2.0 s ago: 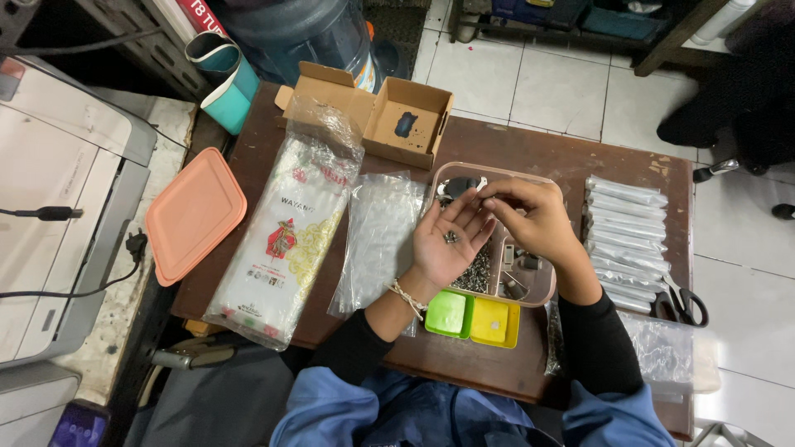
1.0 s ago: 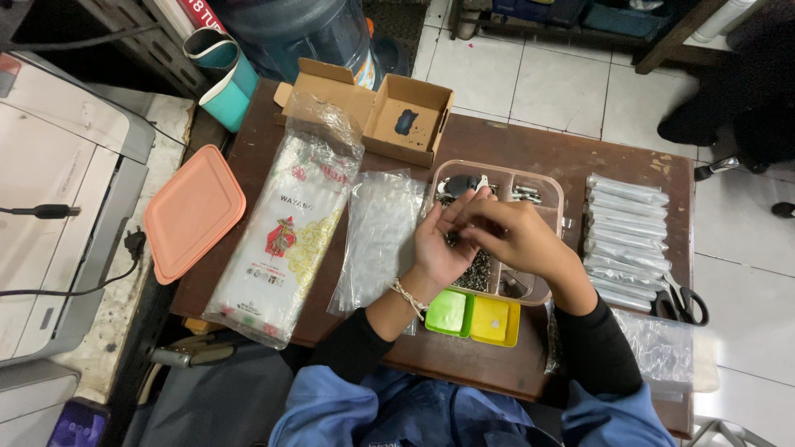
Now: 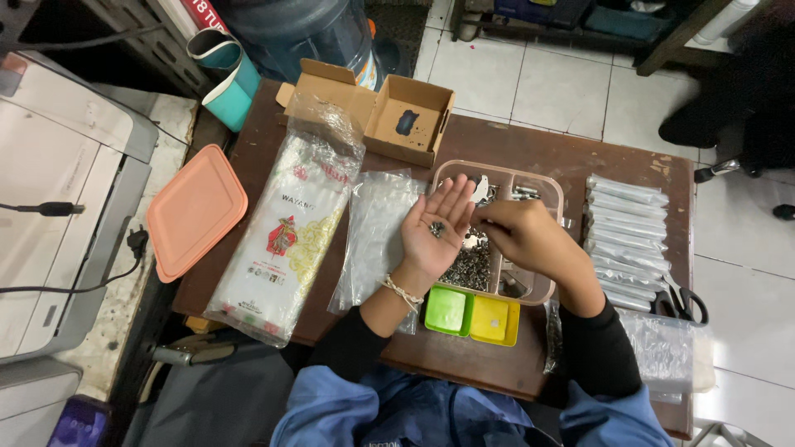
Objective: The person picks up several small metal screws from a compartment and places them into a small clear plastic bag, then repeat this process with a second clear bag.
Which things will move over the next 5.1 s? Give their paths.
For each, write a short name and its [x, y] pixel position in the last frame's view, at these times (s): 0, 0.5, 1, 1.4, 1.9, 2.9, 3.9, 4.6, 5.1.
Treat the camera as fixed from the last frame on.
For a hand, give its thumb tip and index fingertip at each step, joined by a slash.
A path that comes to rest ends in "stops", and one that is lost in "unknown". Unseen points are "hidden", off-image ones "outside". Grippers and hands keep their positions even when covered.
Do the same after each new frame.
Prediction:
bunch of small metal screws: [437, 228] [449, 238] [454, 239] [457, 244] [445, 239] [447, 316] stops
left hand: [422, 195]/[449, 179] [439, 204]/[467, 191] [444, 206]/[472, 194] [449, 209]/[477, 198] [429, 205]/[456, 208] [477, 291]/[498, 332] [420, 210]/[454, 203] [408, 204]/[441, 188] [416, 209]/[447, 195]
right hand: [485, 231]/[470, 224] [458, 230]/[445, 217] [465, 235]/[456, 226] [468, 238]/[461, 232] [494, 229]/[489, 226] [506, 237]/[505, 237] [472, 229]/[462, 214] [472, 268]/[472, 267] [439, 243]/[432, 236]

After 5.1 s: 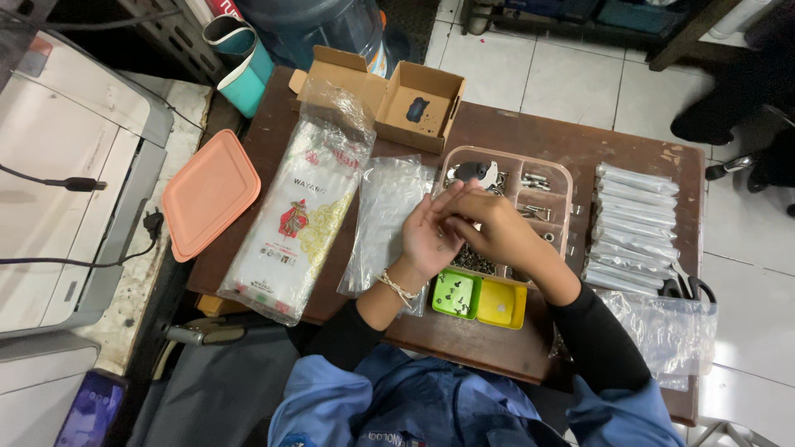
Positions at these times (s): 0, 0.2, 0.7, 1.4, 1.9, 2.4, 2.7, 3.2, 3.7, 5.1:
left hand: [425, 193]/[456, 180] [429, 195]/[459, 182] [420, 190]/[439, 177] [424, 195]/[449, 182] [423, 195]/[450, 182] [421, 192]/[445, 178] [421, 191]/[446, 178] [431, 187]/[442, 198] [427, 199]/[463, 196] [450, 250]/[476, 235]
right hand: [449, 225]/[442, 217] [467, 217]/[452, 208] [481, 256]/[481, 251] [454, 230]/[451, 225] [438, 222]/[434, 217] [478, 256]/[487, 247] [489, 246]/[489, 241] [439, 217]/[431, 208] [477, 207]/[469, 200] [471, 259]/[473, 242]

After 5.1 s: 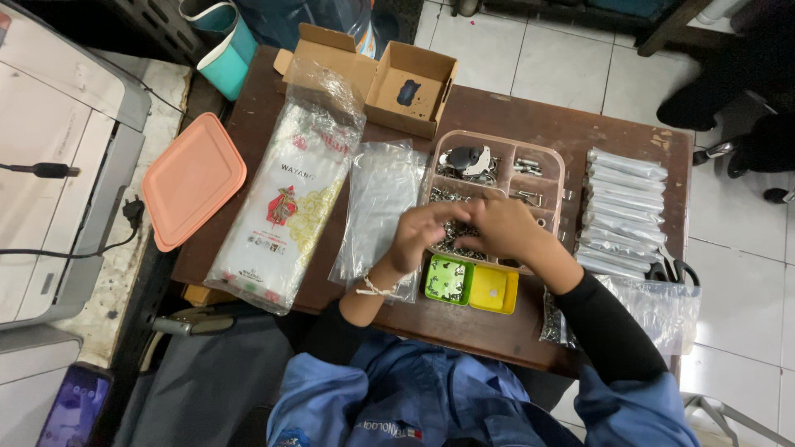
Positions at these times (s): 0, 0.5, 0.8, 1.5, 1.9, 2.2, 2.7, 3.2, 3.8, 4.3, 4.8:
bunch of small metal screws: hidden hidden hidden [451, 197] [451, 197] [449, 199] [424, 184] [424, 183] [444, 196] stops
left hand: [443, 236]/[469, 221] [446, 149]/[462, 131] [437, 157]/[470, 148] [442, 161]/[477, 154] [438, 159]/[472, 152] [438, 158]/[472, 150] [409, 147]/[440, 133] [410, 147]/[440, 133] [431, 159]/[463, 149] stops
right hand: [463, 245]/[465, 228] [457, 241]/[455, 240] [472, 198]/[462, 190] [452, 188]/[442, 181] [452, 183]/[445, 178] [451, 186]/[444, 180] [463, 235]/[465, 222] [464, 219]/[462, 218] [448, 191]/[439, 185] stops

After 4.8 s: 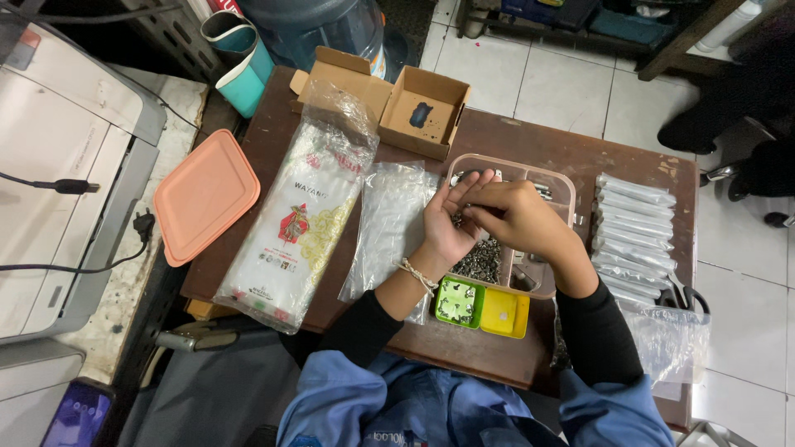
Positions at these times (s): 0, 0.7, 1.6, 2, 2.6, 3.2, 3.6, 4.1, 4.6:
bunch of small metal screws: [457, 220] [457, 220] [458, 222] [454, 246] hidden hidden hidden hidden hidden
bunch of small metal screws: hidden hidden hidden hidden hidden [449, 243] [443, 244] [431, 239] [437, 238]
left hand: [446, 182]/[478, 173] [448, 182]/[479, 174] [449, 183]/[478, 173] [457, 204]/[497, 204] [437, 206]/[476, 201] [437, 204]/[470, 199] [437, 203]/[469, 195] [421, 199]/[450, 189] [426, 198]/[461, 183]
right hand: [469, 215]/[458, 209] [462, 213]/[451, 208] [456, 207]/[460, 210] [505, 198]/[501, 201] [483, 229]/[472, 229] [499, 218]/[484, 212] [509, 235]/[503, 227] [491, 257]/[493, 256] [494, 229]/[485, 224]

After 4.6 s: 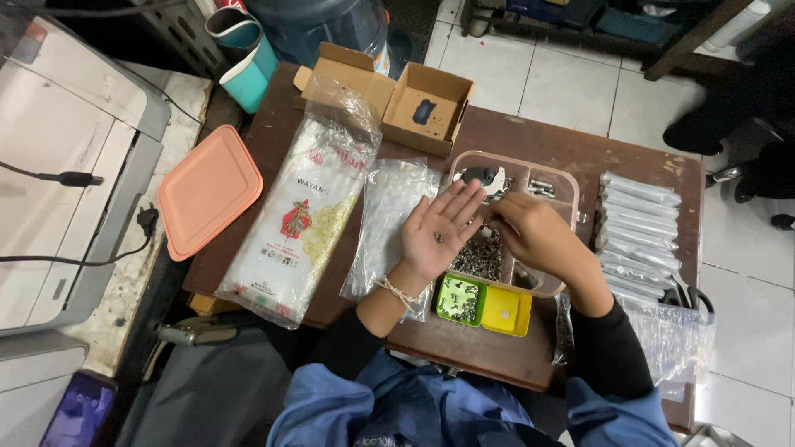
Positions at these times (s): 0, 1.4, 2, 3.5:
bunch of small metal screws: [439, 236] [448, 229] [461, 240] [457, 238]
left hand: [427, 196]/[462, 181] [433, 186]/[471, 176] [447, 196]/[487, 193] [444, 195]/[480, 190]
right hand: [495, 227]/[486, 222] [493, 246]/[492, 240] [470, 237]/[469, 230] [475, 229]/[471, 219]

